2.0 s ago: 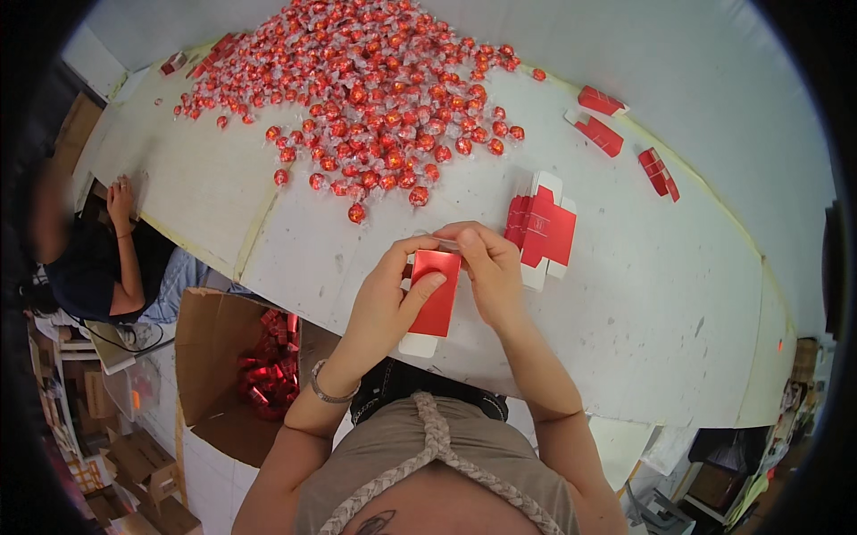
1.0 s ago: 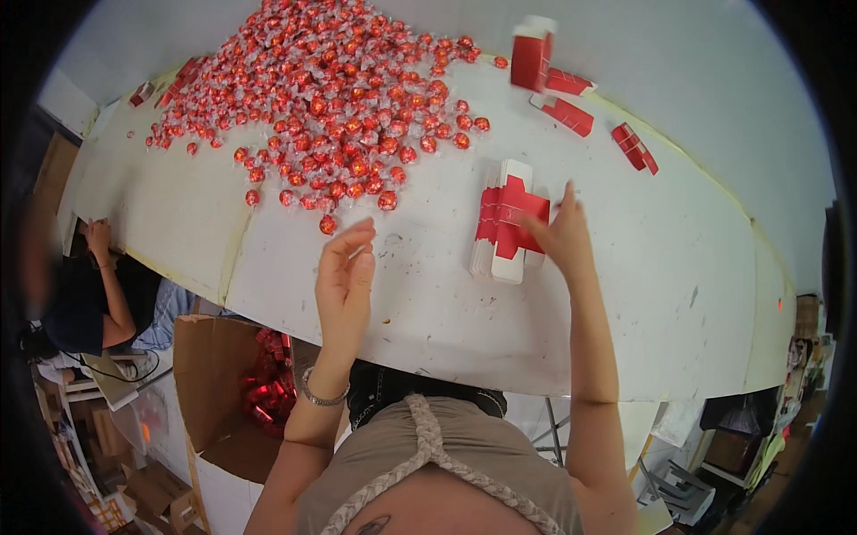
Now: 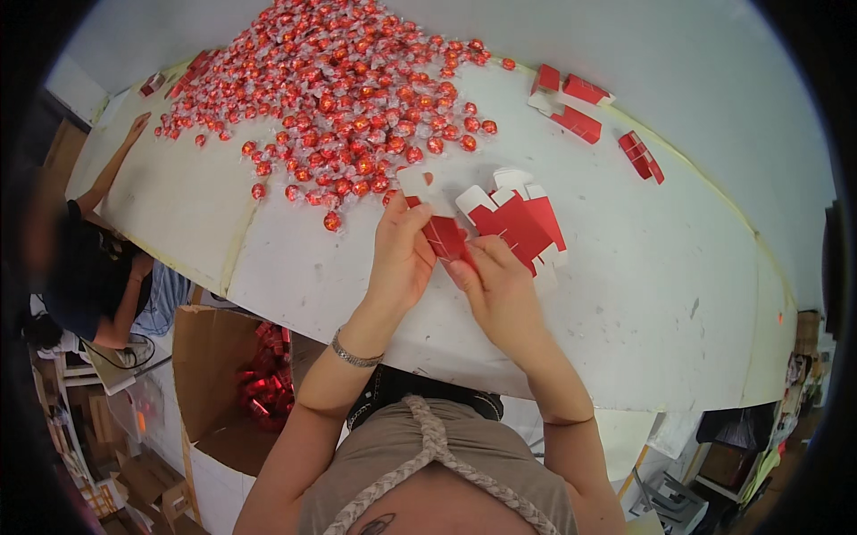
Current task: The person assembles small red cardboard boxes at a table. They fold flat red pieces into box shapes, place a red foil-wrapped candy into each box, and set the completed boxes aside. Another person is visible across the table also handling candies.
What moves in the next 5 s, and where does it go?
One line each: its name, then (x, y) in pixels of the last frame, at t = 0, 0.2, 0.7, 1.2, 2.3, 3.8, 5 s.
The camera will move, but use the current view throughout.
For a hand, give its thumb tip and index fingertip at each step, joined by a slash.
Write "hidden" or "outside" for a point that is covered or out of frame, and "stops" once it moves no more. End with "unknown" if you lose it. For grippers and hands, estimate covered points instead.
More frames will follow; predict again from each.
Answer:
small red cardboard box: (443, 237) (427, 239) (426, 247) (424, 277) (435, 303) (574, 96) (574, 96)
small red cardboard box: hidden hidden hidden hidden hidden (428, 270) (436, 320)
left hand: (424, 202)/(435, 179) (401, 212)/(413, 185) (409, 249)/(390, 190) (430, 288)/(412, 230) (398, 292)/(382, 242) (410, 285)/(385, 218) (416, 308)/(402, 265)
right hand: (458, 266)/(459, 245) (445, 267)/(447, 235) (416, 267)/(449, 220) (432, 249)/(438, 228) (463, 267)/(460, 232) (405, 276)/(440, 224) (477, 267)/(467, 252)

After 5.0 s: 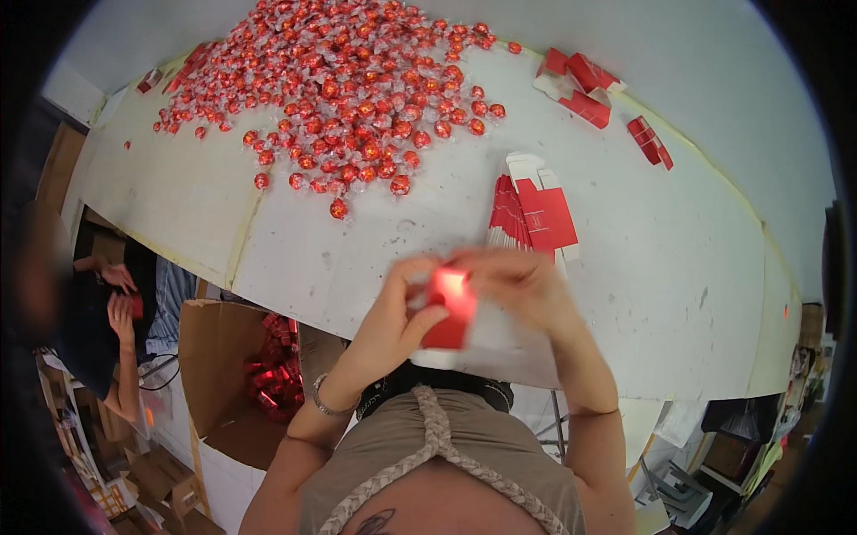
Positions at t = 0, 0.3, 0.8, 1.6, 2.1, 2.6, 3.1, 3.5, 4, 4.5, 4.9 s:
small red cardboard box: (449, 308) (564, 80) (511, 68) stops
small red cardboard box: (545, 217) (550, 220) (523, 228) (437, 250) (375, 294) (364, 306) (296, 281) (436, 159) (560, 122) stops
small red cardboard box: hidden hidden hidden hidden hidden hidden hidden (541, 208) (513, 226) (458, 239) (438, 274)
small red cardboard box: hidden hidden hidden hidden hidden hidden hidden hidden (518, 237) (442, 279) (442, 279)
left hand: (430, 297)/(415, 252) (421, 261)/(395, 215) (464, 225)/(460, 193) (434, 267)/(412, 200) (372, 283)/(355, 249) (362, 293)/(347, 256) (278, 262)/(276, 241) (403, 115)/(395, 103) (492, 182)/(485, 162) (441, 209)/(447, 162) (443, 268)/(436, 224)
right hand: (493, 254)/(481, 239) (546, 215)/(571, 213) (535, 227)/(532, 227) (431, 256)/(455, 193) (372, 248)/(364, 233) (367, 269)/(353, 257) (488, 216)/(514, 191) (539, 204)/(555, 199) (532, 213)/(528, 207) (436, 270)/(469, 191) (444, 245)/(456, 218)

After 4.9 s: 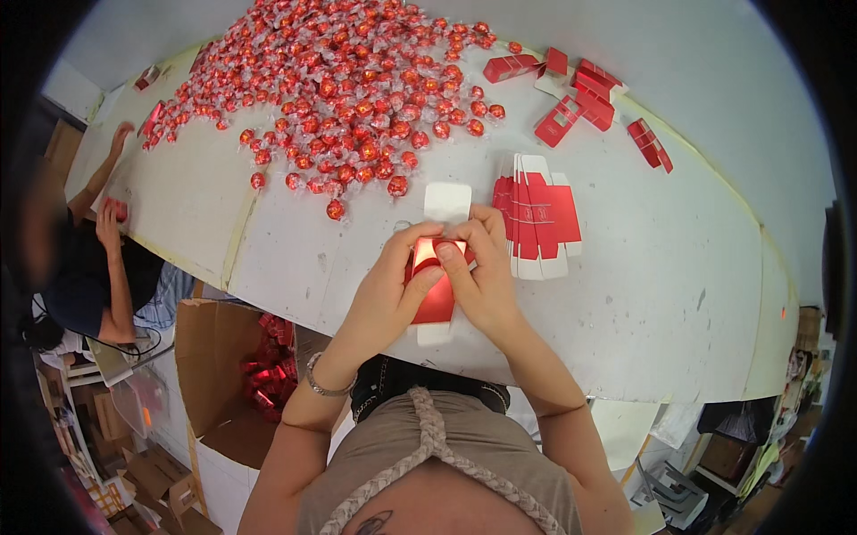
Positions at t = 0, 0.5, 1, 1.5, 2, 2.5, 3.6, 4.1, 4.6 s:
small red cardboard box: (433, 278) (427, 290) (538, 128) (610, 102) stops
small red cardboard box: (437, 282) (437, 282) (437, 282) (430, 256) (408, 283) (446, 263) (436, 316) (632, 162) (632, 162)
small red cardboard box: (550, 214) (550, 214) (550, 214) (550, 214) (550, 214) (550, 214) (550, 214) (544, 215) (484, 248)
left hand: (438, 272)/(431, 227) (435, 290)/(409, 240) (416, 269)/(382, 223) (421, 296)/(396, 271) (395, 255)/(397, 232) (448, 279)/(425, 219) (440, 300)/(434, 263) (461, 256)/(449, 210) (464, 208)/(464, 181)
right hand: (440, 248)/(452, 220) (444, 252)/(437, 234) (530, 191)/(553, 159) (427, 307)/(476, 255) (422, 308)/(426, 277) (435, 268)/(465, 220) (458, 298)/(447, 274) (560, 206)/(573, 195) (468, 277)/(485, 223)

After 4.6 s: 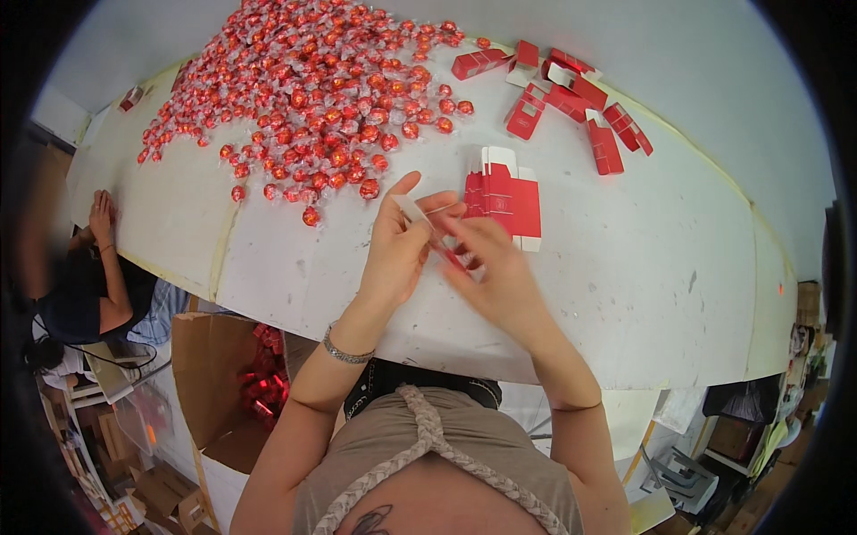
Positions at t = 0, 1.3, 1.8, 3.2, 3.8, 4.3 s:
small red cardboard box: (447, 242) (416, 295) (530, 90) (525, 78) (525, 78) hidden
small red cardboard box: (510, 205) (510, 205) (512, 207) (415, 288) (427, 305) (588, 91)
small red cardboard box: hidden hidden hidden (512, 207) (512, 207) (489, 213)
left hand: (428, 206)/(429, 179) (427, 300)/(407, 246) (399, 247)/(374, 204) (429, 287)/(412, 240) (426, 295)/(401, 242) (427, 228)/(424, 199)
right hand: (438, 273)/(450, 219) (434, 265)/(425, 247) (521, 213)/(553, 190) (430, 242)/(432, 232) (468, 261)/(458, 239) (498, 228)/(507, 217)

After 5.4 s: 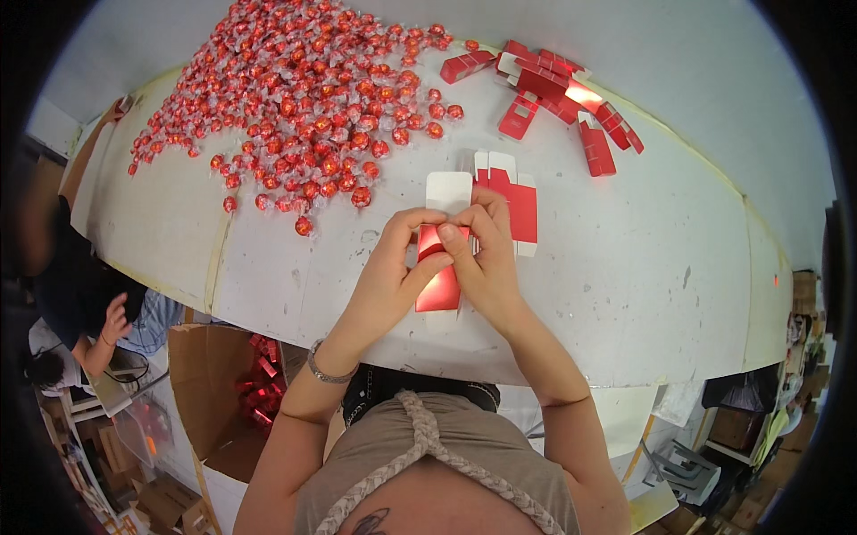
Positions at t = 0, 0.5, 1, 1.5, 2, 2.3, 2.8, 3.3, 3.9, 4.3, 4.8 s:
small red cardboard box: (438, 265) (440, 280) (544, 110) (562, 123) stops
small red cardboard box: (512, 210) (512, 210) (512, 210) (460, 238) (435, 239) (421, 229) (427, 241) (418, 279) (418, 296) (523, 101) (484, 108)
small red cardboard box: hidden hidden hidden (503, 209) (503, 209) (503, 209) (503, 209) (503, 209) (503, 209) (505, 212) (482, 220)
left hand: (448, 258)/(439, 216) (452, 278)/(422, 222) (395, 229)/(363, 181) (431, 200)/(434, 177) (413, 218)/(405, 172) (413, 217)/(398, 167) (410, 237)/(399, 170) (426, 272)/(415, 231) (429, 293)/(406, 237) (362, 236)/(336, 194) (439, 202)/(442, 180)
right hand: (444, 230)/(459, 205) (452, 234)/(447, 221) (533, 180)/(565, 159) (472, 258)/(472, 231) (441, 265)/(453, 211) (440, 257)/(439, 231) (411, 272)/(438, 213) (427, 242)/(430, 228) (430, 265)/(420, 247) (512, 201)/(553, 170) (499, 227)/(506, 211)

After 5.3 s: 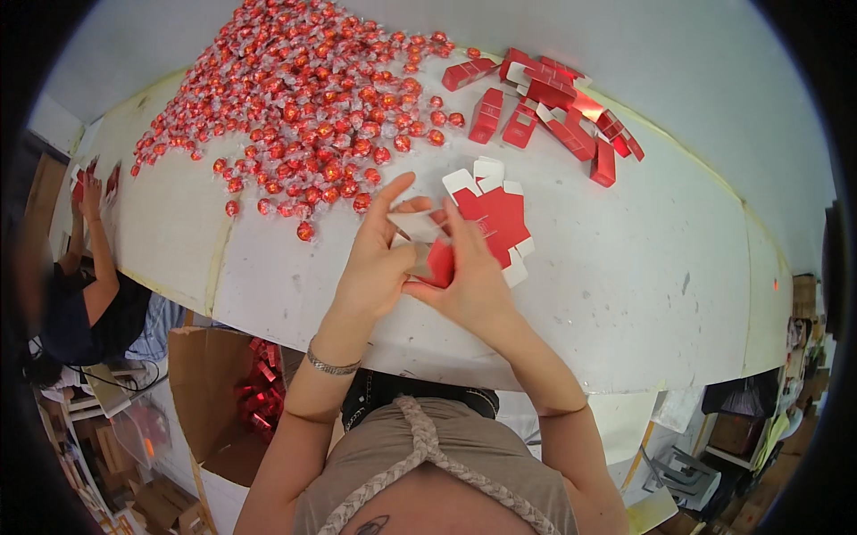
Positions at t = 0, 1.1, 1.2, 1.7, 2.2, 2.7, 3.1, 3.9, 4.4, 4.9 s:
small red cardboard box: (428, 254) (424, 294) (423, 294) (418, 309) (543, 143) (555, 169) stops
small red cardboard box: (493, 221) (493, 221) (493, 221) (493, 221) (493, 225) (433, 250) (438, 248) (407, 281) (423, 262) (421, 292)
left hand: (421, 235)/(413, 182) (427, 277)/(419, 239) (426, 280)/(417, 239) (426, 305)/(414, 258) (396, 255)/(381, 219) (398, 216)/(409, 213) (389, 227)/(393, 187) (413, 261)/(403, 206) (426, 284)/(408, 218) (429, 296)/(416, 244)
right hand: (410, 286)/(447, 203) (437, 243)/(436, 240) (437, 242)/(435, 239) (436, 287)/(423, 260) (494, 240)/(539, 199) (441, 287)/(442, 246) (415, 263)/(462, 196) (408, 313)/(406, 241) (426, 247)/(442, 210) (433, 241)/(433, 231)

